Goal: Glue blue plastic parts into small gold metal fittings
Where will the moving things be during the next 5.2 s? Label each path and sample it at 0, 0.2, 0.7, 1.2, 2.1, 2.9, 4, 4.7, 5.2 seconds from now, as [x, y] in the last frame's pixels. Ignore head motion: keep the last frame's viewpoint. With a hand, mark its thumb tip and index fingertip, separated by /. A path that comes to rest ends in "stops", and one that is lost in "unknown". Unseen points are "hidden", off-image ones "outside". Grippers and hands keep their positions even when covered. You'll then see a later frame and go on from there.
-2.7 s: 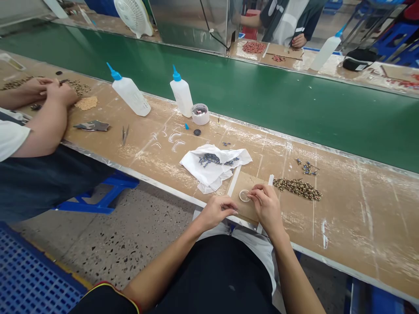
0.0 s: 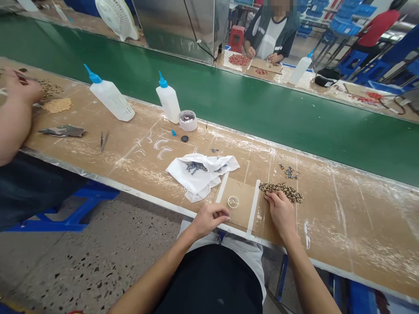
small blue plastic part: hidden hidden [234, 210] [243, 209] [243, 220] [247, 219] [248, 237] [244, 235] [241, 230]
small gold metal fitting: hidden [266, 192] [266, 198] [250, 209] [247, 220] [251, 218] [251, 235] [245, 233] [244, 231]
left hand: [230, 218]/[229, 218] [228, 217]/[228, 217] [234, 209]/[235, 209] [242, 210]/[245, 212] [236, 217]/[240, 226] [244, 221]/[247, 222] [241, 230]/[240, 241] [235, 229]/[237, 239] [238, 231]/[236, 238]
right hand: [267, 195]/[264, 196] [267, 196]/[264, 194] [267, 201]/[264, 200] [252, 212]/[250, 209] [248, 222]/[250, 231] [253, 221]/[250, 223] [252, 238]/[256, 247] [247, 234]/[252, 246] [246, 234]/[244, 234]

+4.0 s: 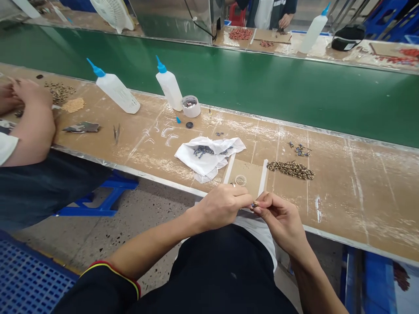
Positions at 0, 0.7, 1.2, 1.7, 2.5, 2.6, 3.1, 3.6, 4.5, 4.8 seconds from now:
small blue plastic part: [252, 207] [248, 206] [245, 201] [246, 206] [248, 206] [248, 206] [248, 193] [303, 148] hidden hidden
small gold metal fitting: [255, 205] [249, 204] [248, 202] [248, 207] [250, 205] [250, 205] [250, 192] [304, 148] hidden hidden
small blue plastic part: hidden hidden hidden hidden hidden hidden hidden hidden [218, 158] [222, 187]
left hand: [245, 200]/[245, 211] [239, 201]/[242, 210] [242, 202]/[241, 208] [247, 204]/[242, 217] [242, 205]/[243, 217] [241, 205]/[243, 217] [241, 194]/[242, 201] [214, 161]/[215, 164] [220, 161]/[220, 161] [223, 189]/[224, 186]
right hand: [255, 207]/[260, 215] [251, 205]/[257, 215] [250, 204]/[248, 205] [251, 207]/[247, 205] [252, 208]/[254, 215] [252, 208]/[254, 215] [255, 193]/[254, 198] [304, 148]/[308, 147] [259, 188]/[258, 183] [244, 182]/[240, 184]

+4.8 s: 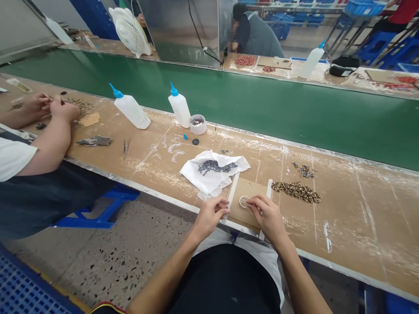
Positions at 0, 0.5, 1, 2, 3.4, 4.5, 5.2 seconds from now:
thin glue applicator stick: [246, 201] [248, 200] [256, 205] [250, 214] [249, 202] [250, 214] [248, 200]
small blue plastic part: [228, 208] [236, 214] [244, 221] [244, 216] stops
left hand: [229, 209]/[230, 207] [237, 222]/[237, 222] [245, 222]/[244, 221] [248, 220]/[245, 220] [245, 221]/[243, 220] [246, 220]/[245, 220] [243, 217]/[243, 217]
right hand: [250, 204]/[246, 205] [249, 198]/[247, 203] [267, 204]/[264, 205] [257, 212]/[256, 212] [250, 199]/[248, 203] [256, 213]/[254, 214] [250, 201]/[248, 201]

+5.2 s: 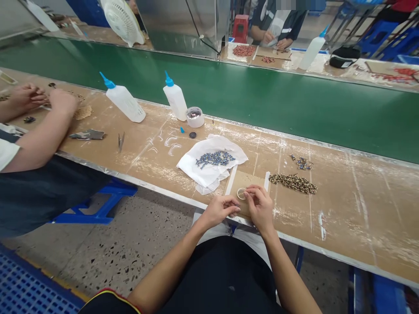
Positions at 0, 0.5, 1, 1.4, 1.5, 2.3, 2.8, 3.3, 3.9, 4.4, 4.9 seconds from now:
small blue plastic part: [239, 208] [238, 207] [234, 201] [238, 196] [240, 196] [261, 211] [265, 208] stops
small gold metal fitting: hidden hidden [308, 188] [308, 187] [297, 189] [284, 207] [278, 209] [271, 210] [265, 208] [278, 207] [272, 209]
left hand: [240, 209]/[239, 208] [238, 205]/[239, 205] [236, 202]/[235, 203] [240, 197]/[241, 197] [240, 197]/[241, 195] [261, 212]/[265, 213] [265, 208]/[268, 211] [267, 211]/[271, 213] [267, 211]/[271, 211] [265, 207]/[268, 208] [267, 208]/[268, 212]
right hand: [247, 193]/[245, 193] [316, 194]/[315, 194] [310, 188]/[310, 192] [308, 186]/[306, 186] [299, 191]/[294, 188] [288, 212]/[284, 202] [278, 215]/[277, 210] [273, 215]/[273, 207] [268, 213]/[263, 205] [279, 210]/[277, 204] [274, 212]/[274, 211]

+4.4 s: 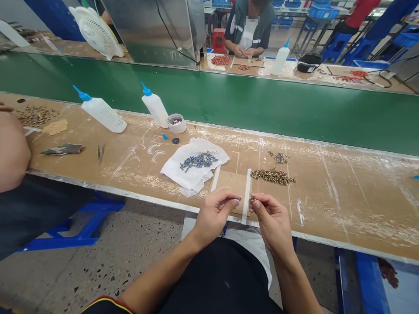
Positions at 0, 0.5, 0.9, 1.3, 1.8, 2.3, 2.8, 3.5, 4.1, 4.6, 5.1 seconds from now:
small blue plastic part: [240, 201] [241, 202] [239, 206] [238, 213] [234, 212] [234, 219] [238, 213] [238, 224] [233, 211] [234, 216] [235, 217]
small gold metal fitting: [252, 200] [246, 201] [243, 206] [241, 213] [237, 212] [236, 221] [241, 212] [240, 223] [236, 210] [237, 216] [237, 216]
left hand: [239, 201]/[243, 201] [241, 201]/[244, 205] [237, 203]/[238, 211] [233, 206]/[232, 220] [229, 210]/[229, 220] [234, 217]/[230, 227] [235, 214]/[236, 219] [232, 218]/[231, 229] [231, 211]/[231, 219] [230, 213]/[226, 227] [230, 213]/[226, 226]
right hand: [253, 202]/[251, 198] [248, 204]/[248, 204] [245, 209]/[247, 214] [245, 213]/[248, 225] [239, 212]/[242, 222] [241, 221]/[236, 219] [243, 217]/[242, 216] [240, 225]/[247, 234] [237, 213]/[239, 216] [237, 218]/[241, 226] [236, 219]/[242, 229]

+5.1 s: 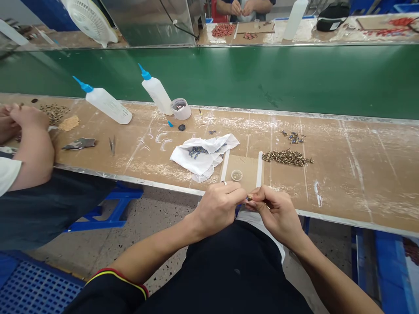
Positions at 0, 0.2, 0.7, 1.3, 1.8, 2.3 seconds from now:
left hand: [242, 195]/[239, 208] [241, 194]/[239, 206] [247, 197]/[241, 216] [243, 196]/[242, 205] [243, 198]/[244, 207] [241, 200]/[242, 210]
right hand: [249, 201]/[255, 209] [248, 199]/[253, 206] [249, 202]/[246, 204] [248, 199]/[246, 197] [248, 201]/[248, 205] [246, 202]/[248, 209]

